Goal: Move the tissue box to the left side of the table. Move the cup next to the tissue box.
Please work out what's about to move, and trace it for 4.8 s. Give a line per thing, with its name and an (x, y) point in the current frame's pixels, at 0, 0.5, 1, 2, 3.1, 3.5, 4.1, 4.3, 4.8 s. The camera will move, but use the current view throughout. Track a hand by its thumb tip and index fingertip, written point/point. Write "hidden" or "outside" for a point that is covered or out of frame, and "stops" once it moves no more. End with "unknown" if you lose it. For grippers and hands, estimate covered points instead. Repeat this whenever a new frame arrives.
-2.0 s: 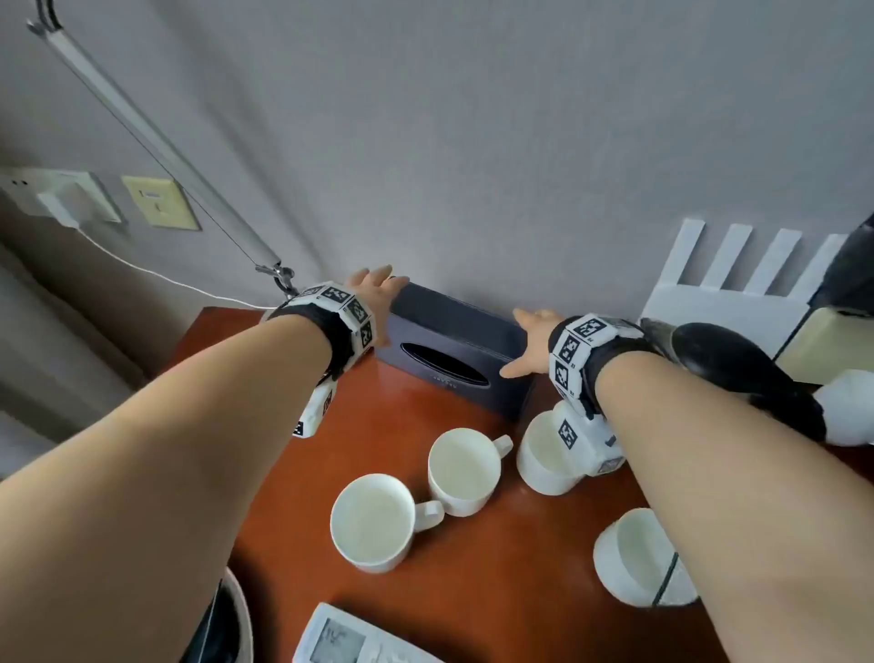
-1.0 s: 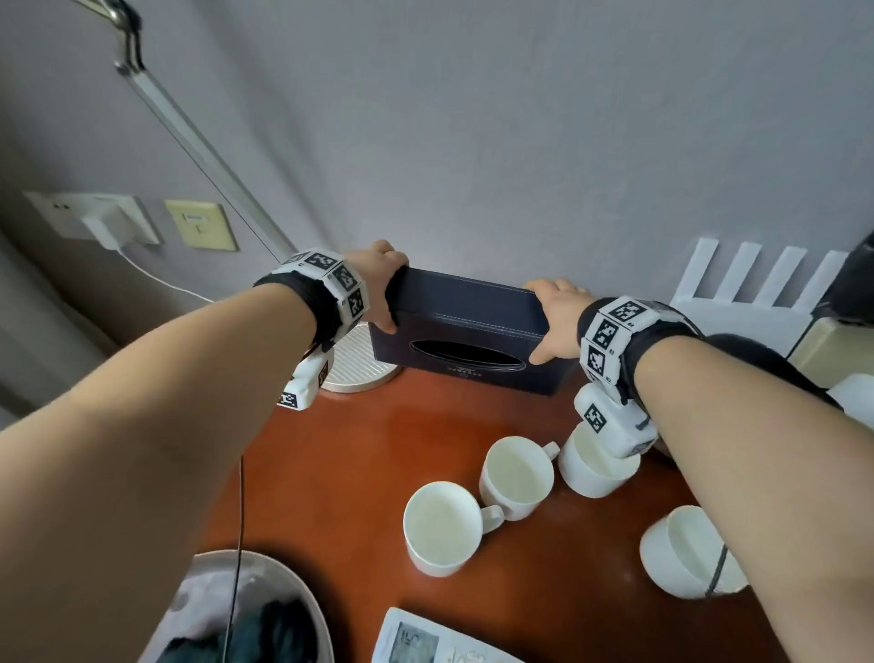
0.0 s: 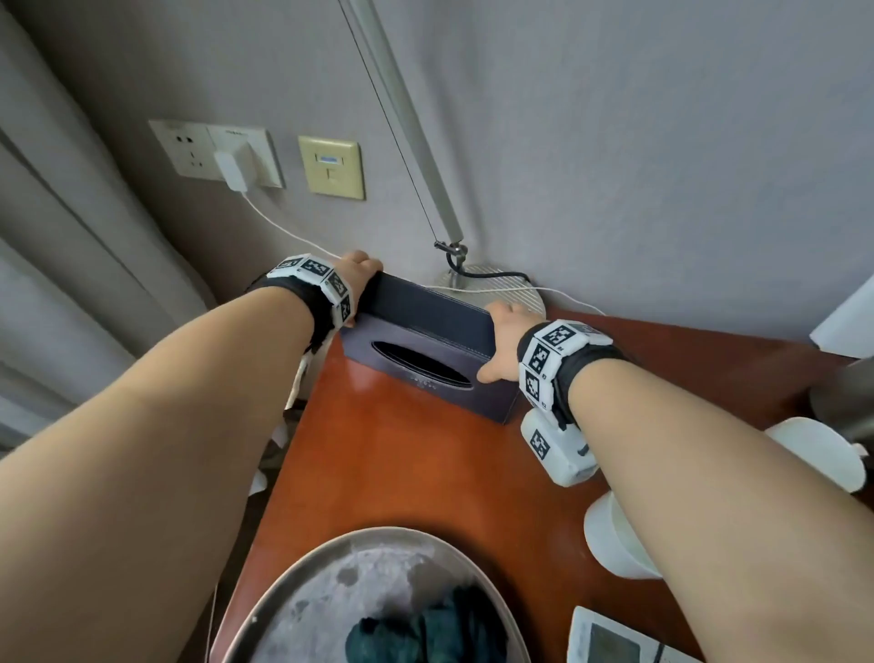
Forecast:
dark blue tissue box: (429, 347) (425, 343) (429, 328) stops
white cup: (619, 537) (619, 537) (619, 537) (653, 525) (348, 433) (348, 401) (364, 386) stops
white cup: (696, 474) (696, 474) (696, 474) (687, 473) (471, 445) (422, 417) (416, 407) (416, 409) (425, 407)
left hand: (345, 332)/(372, 275) (345, 324)/(375, 262) (521, 380)/(529, 309) (686, 575)/(665, 485) (356, 472)/(346, 375) (344, 432)/(344, 359) (359, 410)/(363, 339) (357, 408)/(363, 336) (414, 449)/(406, 332)
right hand: (479, 379)/(492, 320) (466, 378)/(485, 313) (633, 393)/(628, 324) (707, 526)/(689, 438) (459, 497)/(478, 405) (400, 450)/(432, 380) (395, 436)/(427, 371) (389, 440)/(423, 360) (442, 491)/(483, 367)

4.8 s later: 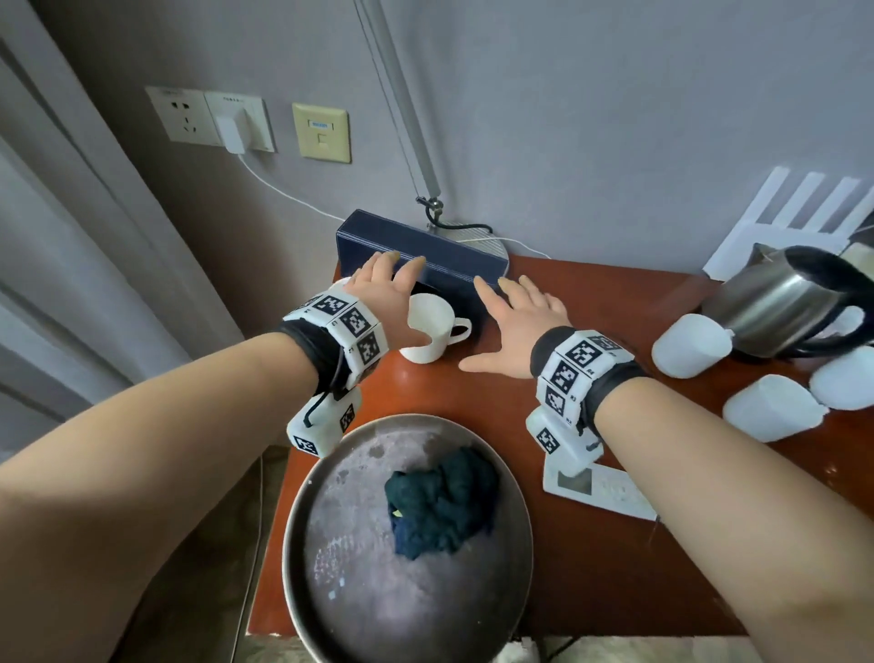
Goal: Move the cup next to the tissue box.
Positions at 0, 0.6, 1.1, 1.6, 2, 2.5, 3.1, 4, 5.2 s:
white cup: (691, 344) (691, 344) (691, 344) (705, 348) (696, 351) (617, 329) (366, 346) (357, 370) (328, 361)
white cup: (772, 407) (772, 407) (772, 407) (752, 407) (756, 396) (685, 369) (457, 364) (407, 370) (433, 379)
left hand: (431, 334)/(418, 251) (664, 383)/(653, 298) (728, 378)/(716, 312) (720, 375)/(714, 322) (707, 374)/(709, 322) (631, 352)/(632, 286) (374, 376)/(373, 296) (354, 393)/(357, 332) (477, 383)/(457, 302)
right hand: (456, 359)/(477, 274) (709, 382)/(720, 291) (770, 415)/(768, 343) (775, 430)/(759, 368) (777, 419)/(763, 366) (696, 395)/(689, 340) (452, 390)/(457, 333) (396, 392)/(404, 331) (491, 402)/(495, 317)

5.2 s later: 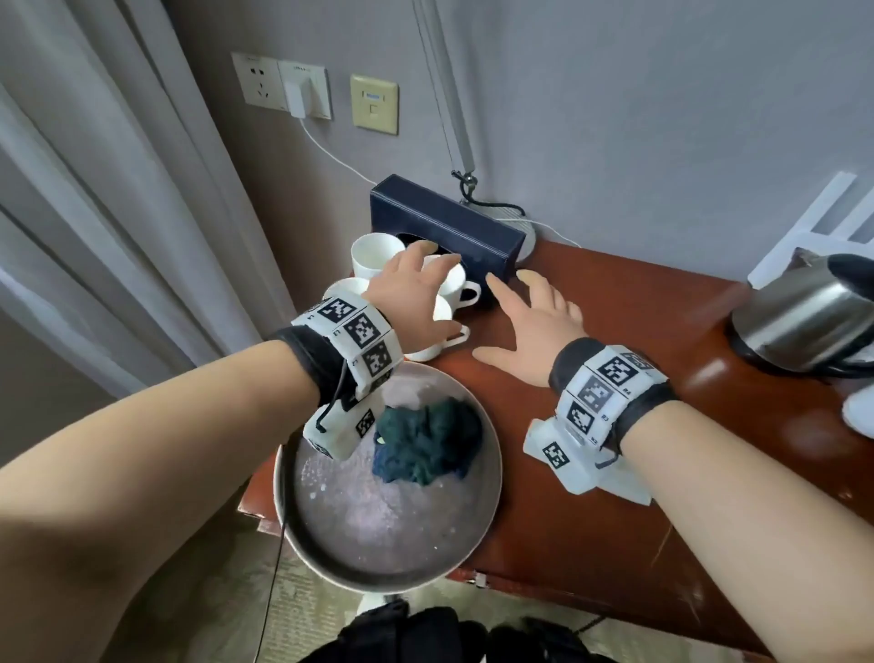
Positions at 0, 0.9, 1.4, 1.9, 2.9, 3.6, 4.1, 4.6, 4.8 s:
white cup: (860, 410) (860, 410) (860, 410) outside outside (737, 392) (562, 354) (530, 353) (528, 350)
white cup: outside outside outside outside outside outside (642, 327) (562, 310) (558, 311)
left hand: (460, 322)/(454, 249) outside outside outside outside (772, 433)/(759, 351) (568, 377)/(562, 320) (523, 372)/(527, 319) (521, 371)/(524, 318)
right hand: (472, 344)/(489, 269) outside outside outside outside outside (647, 347)/(639, 280) (569, 330)/(551, 277) (562, 327)/(547, 279)

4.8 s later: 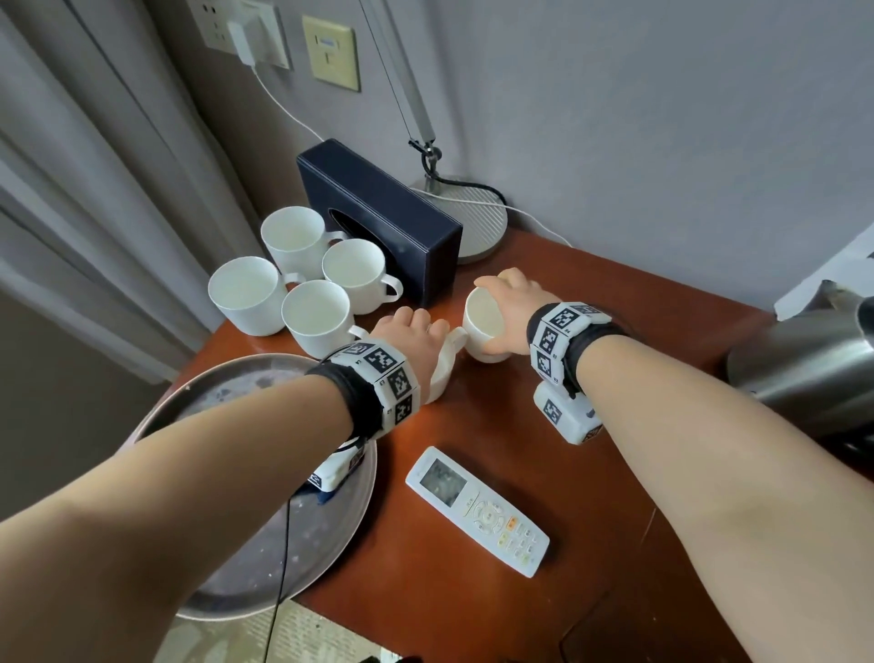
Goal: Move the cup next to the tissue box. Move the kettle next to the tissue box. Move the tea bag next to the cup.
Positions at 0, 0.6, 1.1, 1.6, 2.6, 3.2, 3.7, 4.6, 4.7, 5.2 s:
white cup: (437, 366) (426, 379) (418, 375) stops
white cup: (485, 324) (476, 321) (452, 312) (465, 314) stops
steel kettle with black handle: (808, 366) (808, 366) (808, 366) (808, 366) (837, 372) (821, 345) (632, 262) (569, 228) stops
left hand: (413, 392)/(436, 328) (399, 390)/(448, 331) (393, 391)/(448, 339) (441, 389)/(479, 327) outside (860, 361)/(837, 273) (671, 262)/(626, 174) (587, 219)/(544, 171) (590, 217)/(546, 174) (757, 320)/(740, 239)
right hand: (477, 345)/(478, 283) (474, 347)/(466, 280) (449, 343)/(447, 272) (514, 326)/(512, 253) outside outside (710, 283)/(713, 210) (617, 236)/(620, 179) (619, 235)/(620, 182) (774, 323)/(784, 264)

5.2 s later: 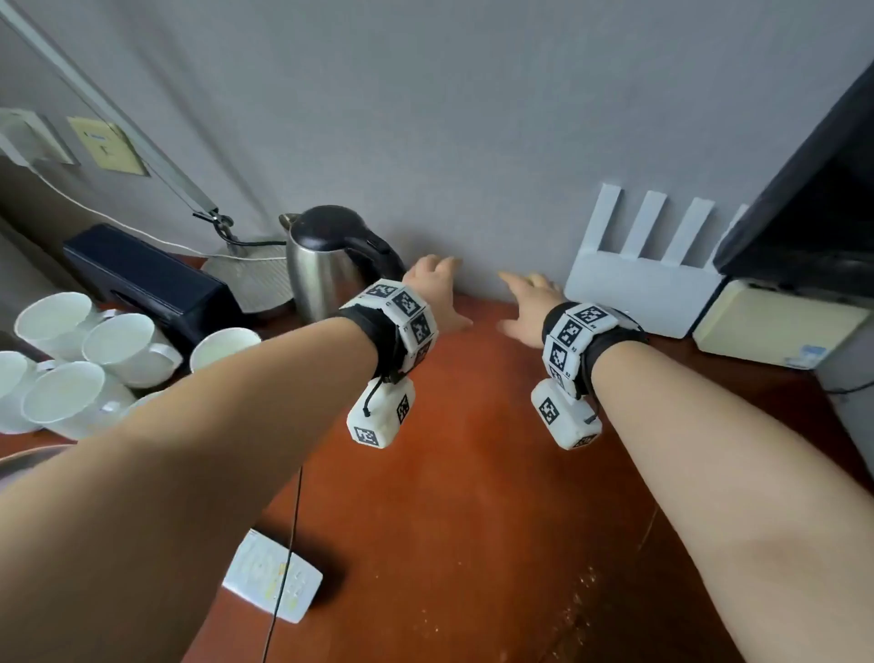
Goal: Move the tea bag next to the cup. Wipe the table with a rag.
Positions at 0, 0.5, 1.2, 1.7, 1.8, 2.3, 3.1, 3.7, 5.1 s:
green tea bags in clear holder: hidden (639, 376) (455, 377) (333, 386) (335, 378) (343, 369) (289, 335) stops
white remote control: (270, 575) (270, 575) (270, 575) (291, 556) (293, 540) (306, 459) (280, 430) (273, 428) (248, 446)
dark green rag: (20, 564) (20, 564) (20, 564) (20, 564) (20, 564) (20, 564) (20, 564) (20, 564) outside
left hand: (471, 323)/(451, 256) (591, 407)/(580, 354) (383, 503)/(389, 451) (238, 589)/(305, 541) (251, 573)/(318, 537) (288, 513)/(318, 470) (256, 483)/(287, 443) (243, 483)/(271, 445) outside
right hand: (499, 321)/(503, 270) (604, 404)/(660, 358) (462, 398)/(471, 350) (351, 406)/(358, 365) (352, 399)/(361, 360) (351, 393)/(368, 367) (305, 348)/(312, 317) (298, 366)/(295, 326) (18, 556)/(47, 510)

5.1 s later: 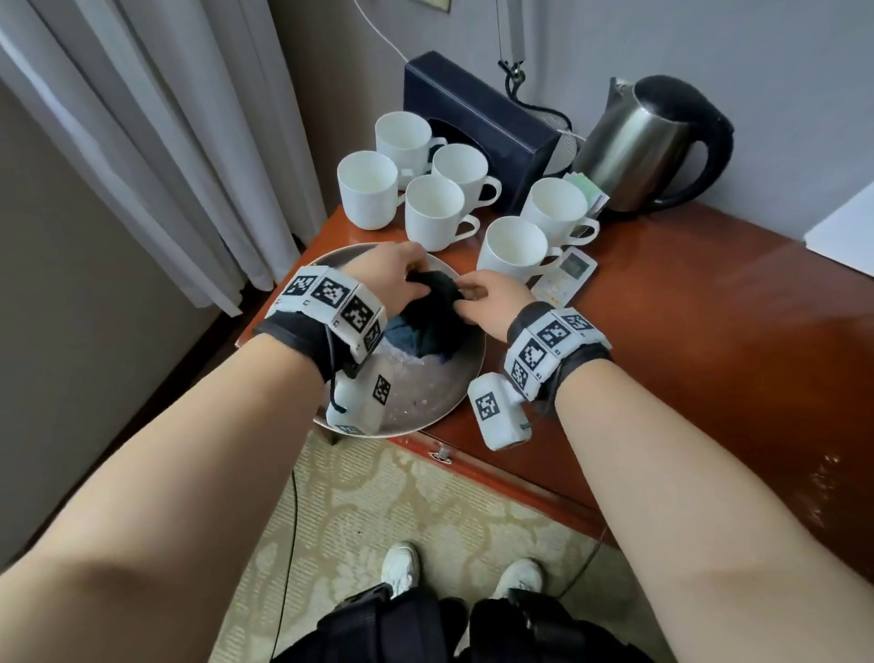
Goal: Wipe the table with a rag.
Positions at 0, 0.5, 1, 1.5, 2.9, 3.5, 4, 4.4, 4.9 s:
dark green rag: (429, 316) (494, 315) (572, 347) (783, 385) (709, 490) (668, 525) (697, 518) (797, 520) (813, 566)
left hand: (424, 283)/(424, 268) (460, 243)/(465, 228) (531, 258)/(529, 246) (689, 311)/(695, 316) (551, 445)/(565, 400) (562, 442)/(570, 398) (621, 456)/(630, 412) (642, 459)/(642, 409) (643, 458)/(643, 411)
right hand: (455, 307)/(452, 283) (551, 290)/(541, 294) (630, 282)/(616, 295) outside/(819, 299) (705, 497)/(707, 460) (648, 543)/(641, 504) (677, 522)/(680, 488) (789, 534)/(800, 502) (803, 588)/(808, 555)

